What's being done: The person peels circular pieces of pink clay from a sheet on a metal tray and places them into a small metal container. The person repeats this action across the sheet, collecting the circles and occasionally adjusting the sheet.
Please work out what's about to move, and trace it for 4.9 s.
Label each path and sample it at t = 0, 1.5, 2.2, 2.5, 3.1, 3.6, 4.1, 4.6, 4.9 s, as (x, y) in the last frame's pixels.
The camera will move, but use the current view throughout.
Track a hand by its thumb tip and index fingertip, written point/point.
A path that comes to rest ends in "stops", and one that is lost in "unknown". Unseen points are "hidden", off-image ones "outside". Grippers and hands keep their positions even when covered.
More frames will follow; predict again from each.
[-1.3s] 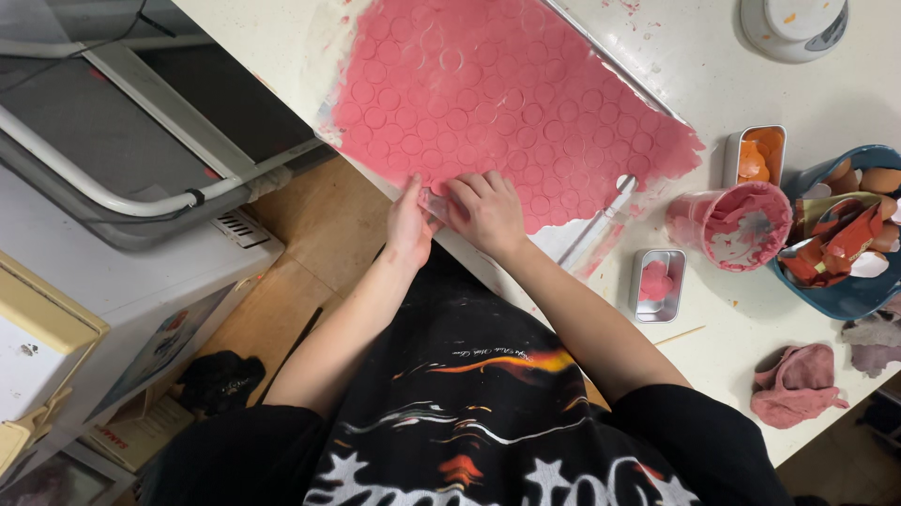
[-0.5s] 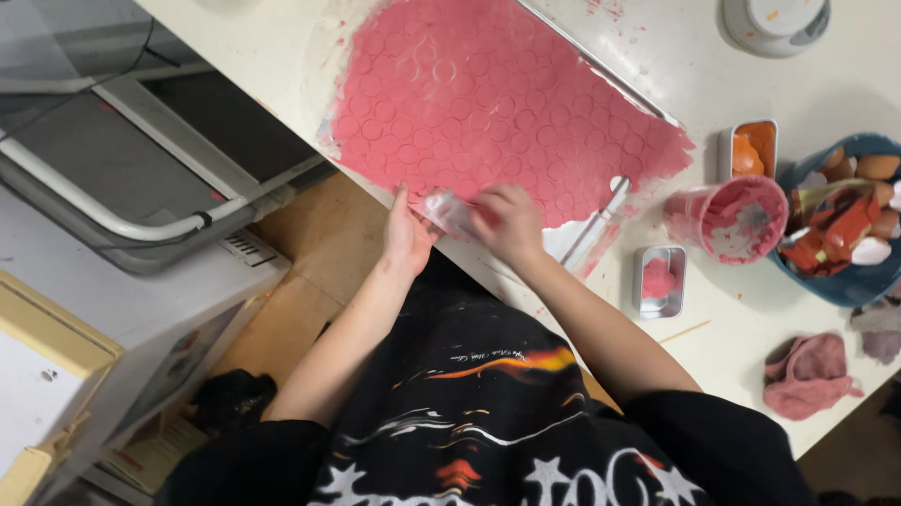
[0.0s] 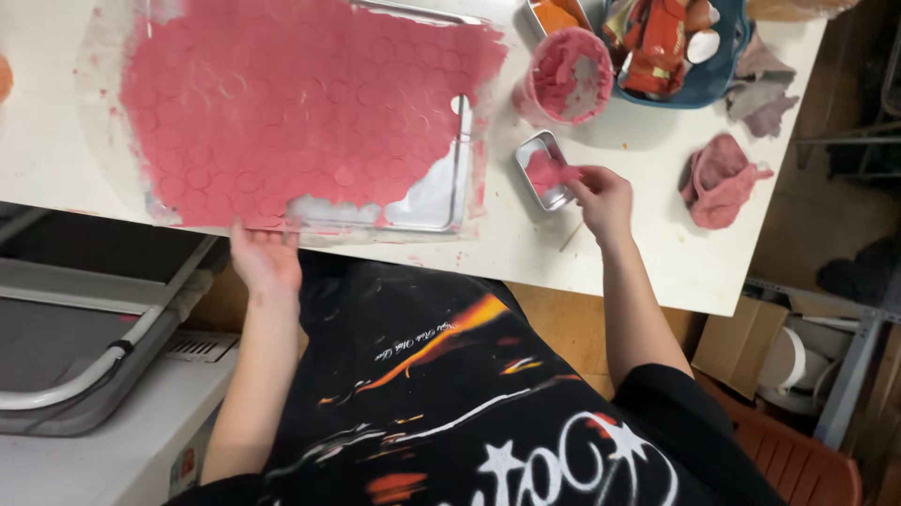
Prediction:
pink clay sheet on clear plastic film: (303, 110) (288, 105) (288, 103) (291, 105) (293, 110) (290, 111) stops
pink clay circle: hidden hidden (333, 211) (499, 173) (534, 174) hidden hidden hidden hidden
left hand: (234, 219)/(253, 200) (262, 203)/(288, 209) (267, 201)/(282, 220) (272, 205)/(297, 200) (283, 213)/(308, 202) (303, 216)/(317, 213) (311, 221)/(330, 216) (339, 205)/(342, 191) (345, 203)/(352, 185)
right hand: (571, 182)/(574, 173) (330, 200)/(332, 176) (340, 220)/(337, 209) (493, 175)/(496, 173) (537, 181)/(539, 177) (417, 233)/(410, 247) (371, 225)/(371, 227) (382, 219)/(381, 202) (392, 228)/(390, 200)

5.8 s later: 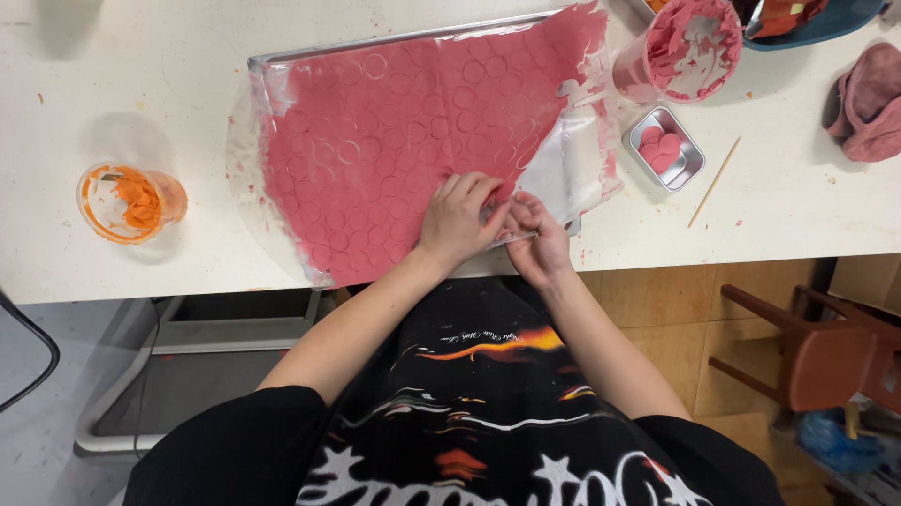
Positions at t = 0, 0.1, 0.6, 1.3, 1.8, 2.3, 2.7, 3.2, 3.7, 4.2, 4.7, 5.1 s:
pink clay sheet on clear plastic film: (415, 148) (417, 146) (473, 130) (489, 129) (437, 138) (392, 144) (379, 145) (373, 141) (370, 145) (369, 144) (365, 147) (364, 149)
pink clay circle: (498, 195) (495, 197) (548, 173) (688, 145) hidden hidden hidden hidden hidden hidden hidden hidden
left hand: (503, 207)/(498, 184) (502, 200)/(498, 184) (558, 168)/(558, 166) (681, 148)/(687, 138) (471, 170)/(470, 159) (496, 182)/(496, 170) (512, 179)/(508, 156) (519, 180)/(505, 137) (514, 175)/(503, 139) (513, 179)/(504, 141) (495, 209)/(483, 167) (491, 200)/(483, 170)
right hand: (527, 215)/(520, 195) (528, 219)/(521, 197) (562, 226)/(552, 206) (591, 228)/(590, 208) (589, 169)/(569, 172) (554, 169)/(549, 167) (551, 184)/(535, 169) (540, 184)/(524, 148) (540, 185)/(519, 153) (541, 184)/(521, 152) (546, 176)/(523, 163) (546, 179)/(522, 161)

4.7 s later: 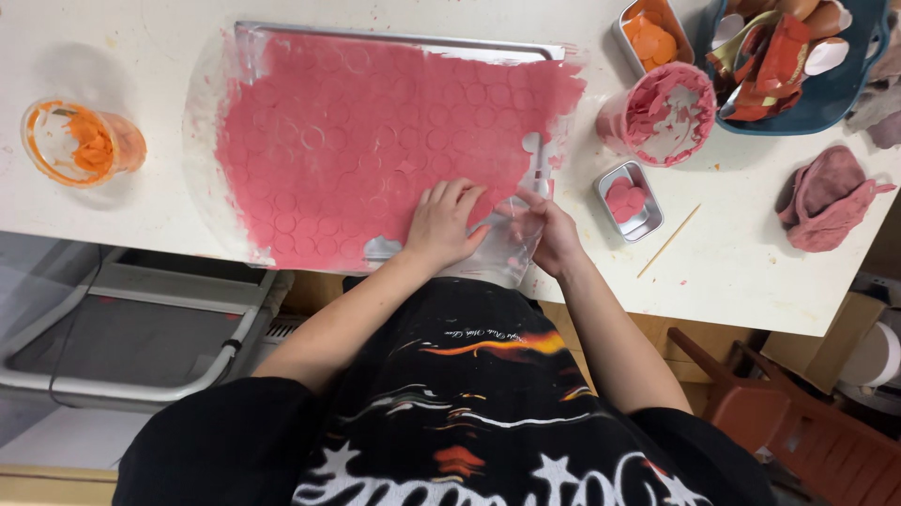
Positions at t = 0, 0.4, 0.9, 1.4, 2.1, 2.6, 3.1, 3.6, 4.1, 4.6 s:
pink clay circle: hidden hidden (483, 205) (507, 203) (569, 216) (564, 227) (565, 229) (565, 231) (566, 231) (553, 226)
left hand: (485, 229)/(482, 187) (483, 219)/(482, 190) (473, 209)/(479, 195) (508, 196)/(510, 191) (559, 219)/(564, 205) (559, 227)/(565, 209) (556, 228)/(564, 210) (558, 227)/(566, 209) (565, 228)/(569, 207) (552, 225)/(554, 203)
right hand: (535, 206)/(515, 189) (535, 209)/(515, 187) (530, 209)/(512, 187) (522, 215)/(505, 207) (567, 222)/(565, 207) (578, 213)/(569, 213) (584, 230)/(573, 223) (581, 231)/(572, 231) (588, 229)/(578, 230) (651, 157)/(662, 149)

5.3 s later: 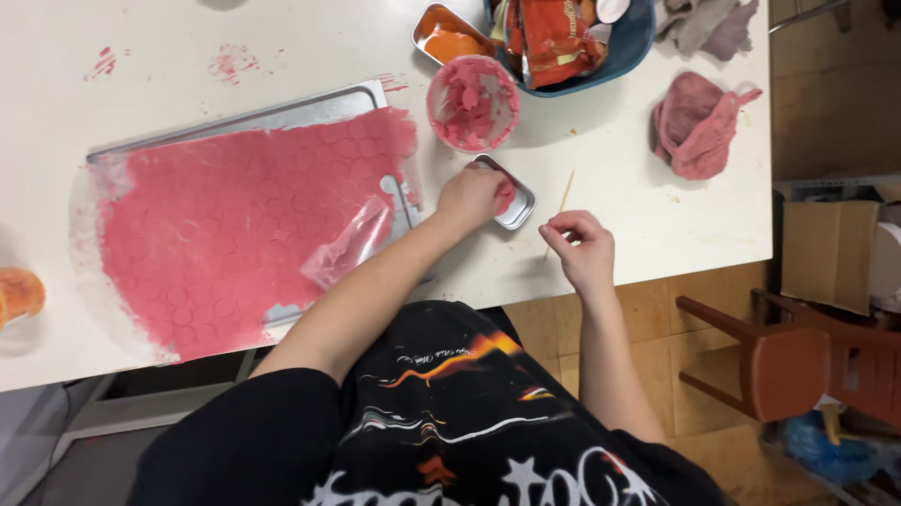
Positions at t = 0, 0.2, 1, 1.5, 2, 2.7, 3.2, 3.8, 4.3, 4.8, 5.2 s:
pink clay sheet on clear plastic film: (251, 228) (251, 228) (233, 233) stops
left hand: (502, 195)/(506, 189) (487, 194)/(495, 176) (309, 309)/(295, 291) (394, 335)/(401, 300) (387, 335)/(401, 305) (384, 330)/(401, 303) (376, 326)/(391, 299) (356, 314)/(369, 287) (352, 310)/(362, 284) (347, 305)/(358, 276) (335, 287)/(341, 257)
right hand: (545, 228)/(552, 227) (553, 216)/(554, 209) (478, 156)/(481, 150) (466, 218)/(468, 209) (514, 204)/(481, 200) (450, 173)/(452, 172) (482, 150)/(471, 166) (479, 174)/(471, 184) (479, 152)/(470, 167) (453, 193)/(452, 203) (417, 178)/(421, 178)

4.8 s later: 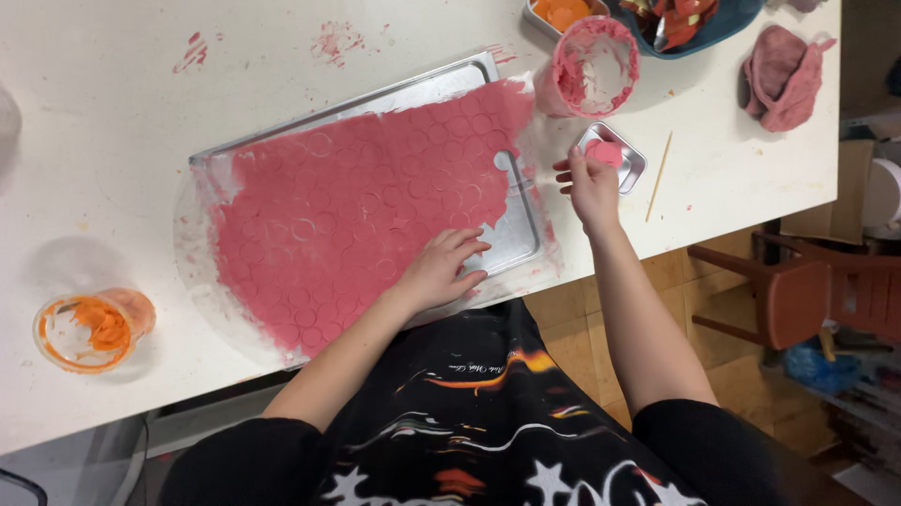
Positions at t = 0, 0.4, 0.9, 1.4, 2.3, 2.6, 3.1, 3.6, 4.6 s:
pink clay sheet on clear plastic film: (359, 211) (354, 216) (344, 223) (333, 230) (350, 226) (355, 228) (363, 230) (355, 237) (361, 233)
pink clay circle: hidden hidden hidden hidden hidden hidden hidden (480, 164) (591, 170)
small pink clay scrap: hidden hidden hidden hidden (480, 144) (592, 99) hidden hidden hidden
left hand: (482, 278)/(486, 248) (473, 261)/(474, 230) (492, 181)/(477, 135) (482, 157)/(465, 130) (471, 143)/(467, 138) (584, 110)/(579, 96) (495, 136)/(490, 123) (497, 174)/(469, 145) (586, 176)/(585, 167)
right hand: (568, 154)/(558, 165) (523, 143)/(523, 142) (512, 152)/(509, 140) (496, 155)/(493, 143) (514, 156)/(514, 147) (524, 160)/(520, 152) (514, 145)/(505, 142) (503, 142)/(493, 144) (530, 152)/(521, 145)

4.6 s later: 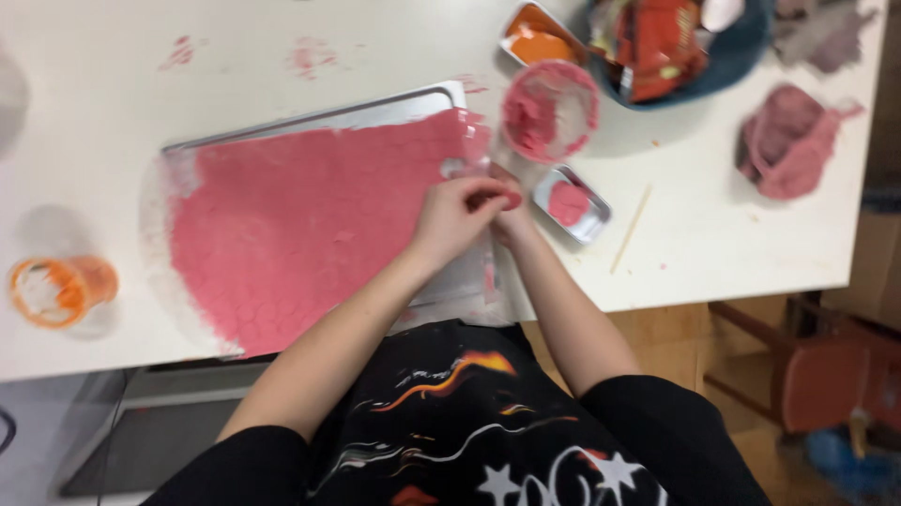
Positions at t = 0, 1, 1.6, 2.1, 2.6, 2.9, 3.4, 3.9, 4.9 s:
pink clay sheet on clear plastic film: (313, 228) (292, 237) (290, 234) (308, 225) stops
large jagged pink clay piece: hidden hidden (390, 143) (396, 158) (476, 215) (505, 235) (529, 239) (537, 232) (581, 154)
left hand: (502, 202)/(504, 193) (423, 183)/(383, 140) (398, 155)/(389, 134) (383, 174)/(381, 157) (449, 227)/(455, 214) (463, 247)/(482, 212) (513, 229)/(519, 227) (520, 223)/(525, 221) (575, 149)/(578, 130)
right hand: (473, 173)/(469, 165) (436, 175)/(428, 155) (431, 176)/(424, 149) (463, 176)/(476, 144) (517, 199)/(466, 202) (529, 227)/(515, 219) (560, 228)/(540, 224) (551, 228)/(543, 218) (592, 153)/(592, 134)

